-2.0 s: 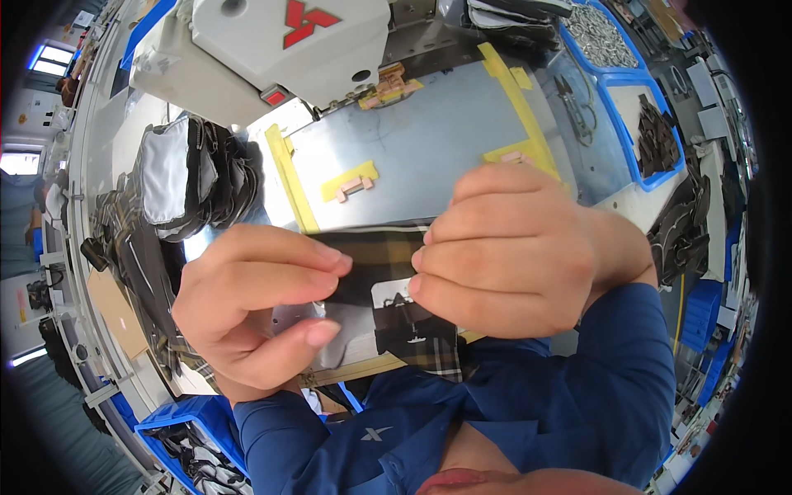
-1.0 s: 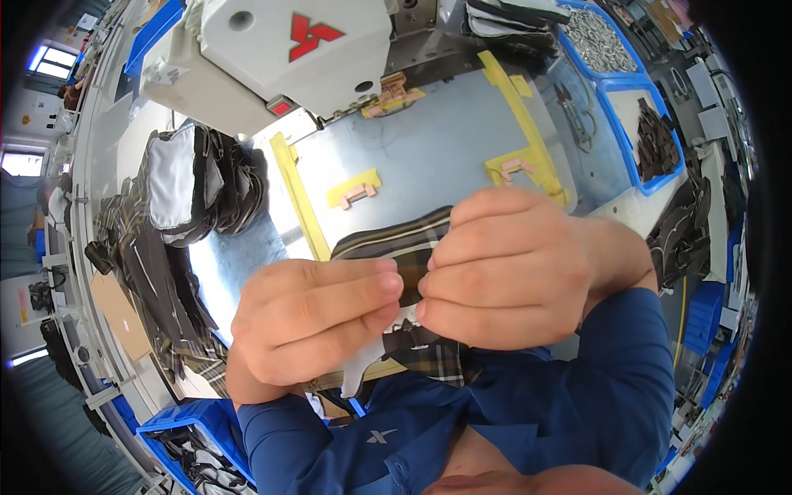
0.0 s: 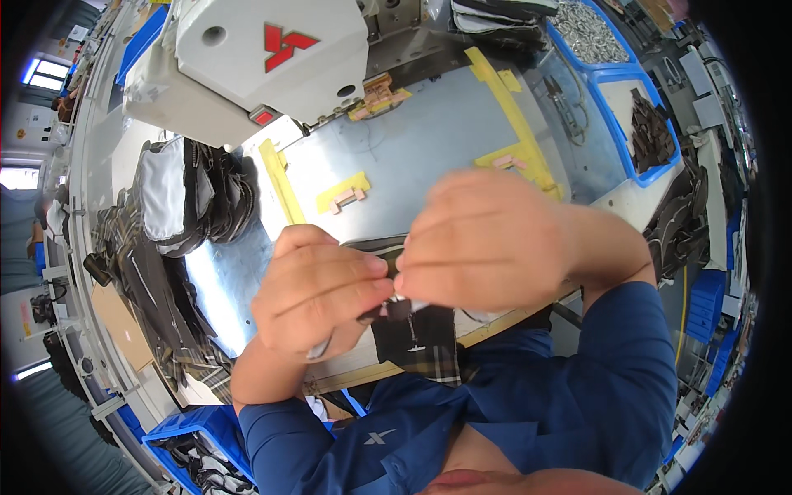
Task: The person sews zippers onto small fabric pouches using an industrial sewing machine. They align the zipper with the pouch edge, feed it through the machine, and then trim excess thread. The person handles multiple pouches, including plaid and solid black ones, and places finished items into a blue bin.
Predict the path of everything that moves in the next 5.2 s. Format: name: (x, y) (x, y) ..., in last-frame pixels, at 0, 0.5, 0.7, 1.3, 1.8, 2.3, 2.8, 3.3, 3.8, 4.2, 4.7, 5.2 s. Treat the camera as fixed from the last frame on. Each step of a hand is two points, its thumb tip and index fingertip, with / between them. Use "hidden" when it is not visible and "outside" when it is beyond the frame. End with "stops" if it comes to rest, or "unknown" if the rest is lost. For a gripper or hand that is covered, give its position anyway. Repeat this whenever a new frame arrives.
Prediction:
black and plaid zippered pouch piece: (411, 319) (429, 233) (437, 225) (437, 218) (436, 217) (436, 219) (436, 226) (424, 216) (426, 225) (432, 215) stops
small dark fabric tab: hidden hidden hidden hidden hidden hidden hidden hidden (660, 113) (598, 51) (395, 120) (391, 129)
left hand: (381, 283)/(381, 275) (401, 192)/(368, 145) (425, 203)/(390, 135) (427, 205)/(393, 134) (428, 209)/(395, 136) (425, 210)/(392, 138) (421, 214)/(391, 141) (409, 208)/(382, 136) (399, 202)/(386, 133) (418, 204)/(393, 132) (426, 216)/(413, 166) (426, 216)/(413, 166)
right hand: (425, 288)/(418, 272) (398, 121)/(408, 106) (397, 120)/(413, 107) (411, 121)/(416, 97) (411, 172)/(402, 139) (410, 173)/(403, 141) (407, 176)/(402, 146) (554, 75)/(558, 75) (661, 118)/(666, 115) (604, 61)/(605, 56) (413, 124)/(403, 108) (409, 140)/(399, 126)

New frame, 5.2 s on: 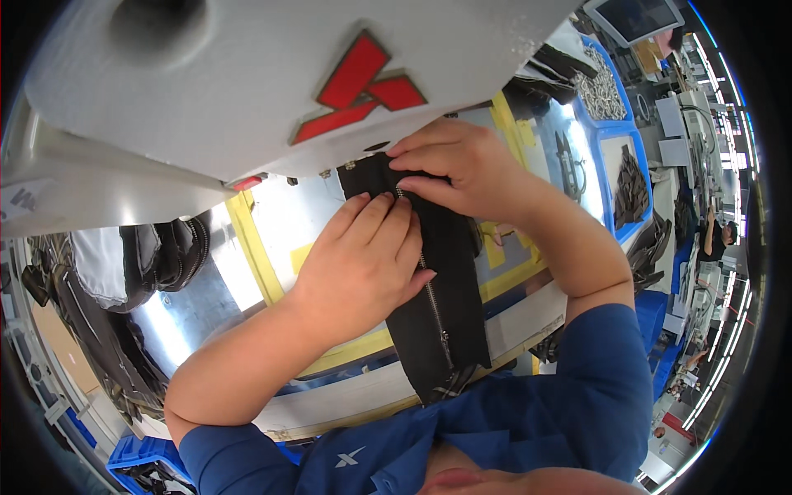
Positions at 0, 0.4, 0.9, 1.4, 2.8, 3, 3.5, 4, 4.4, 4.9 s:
black and plaid zippered pouch piece: (433, 278) (432, 282) (430, 277) (428, 274) (400, 283) (400, 280) (410, 277) (418, 271) (424, 267) (427, 276)
left hand: (417, 275)/(413, 220) (417, 275)/(413, 220) (403, 252)/(387, 184) (396, 252)/(380, 185) (377, 246)/(350, 176) (373, 242)/(347, 176) (373, 240)/(360, 178) (388, 244)/(380, 191) (390, 249)/(394, 206) (398, 266)/(396, 198)
right hand: (410, 186)/(400, 166) (407, 185)/(395, 167) (404, 187)/(396, 169) (418, 206)/(408, 186) (392, 206)/(373, 176) (391, 208)/(371, 177) (393, 213)/(383, 185) (596, 100)/(596, 100) (599, 101)/(603, 98) (420, 177)/(409, 171)

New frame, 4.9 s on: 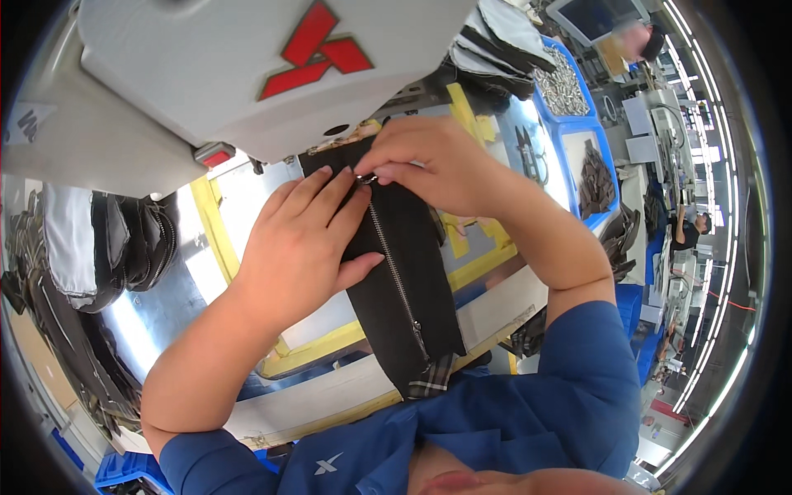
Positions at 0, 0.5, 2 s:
silver metal D-ring: (366, 178) (357, 166) (357, 161)
left hand: (366, 258)/(362, 190) (366, 261)/(356, 180) (366, 261)/(357, 174)

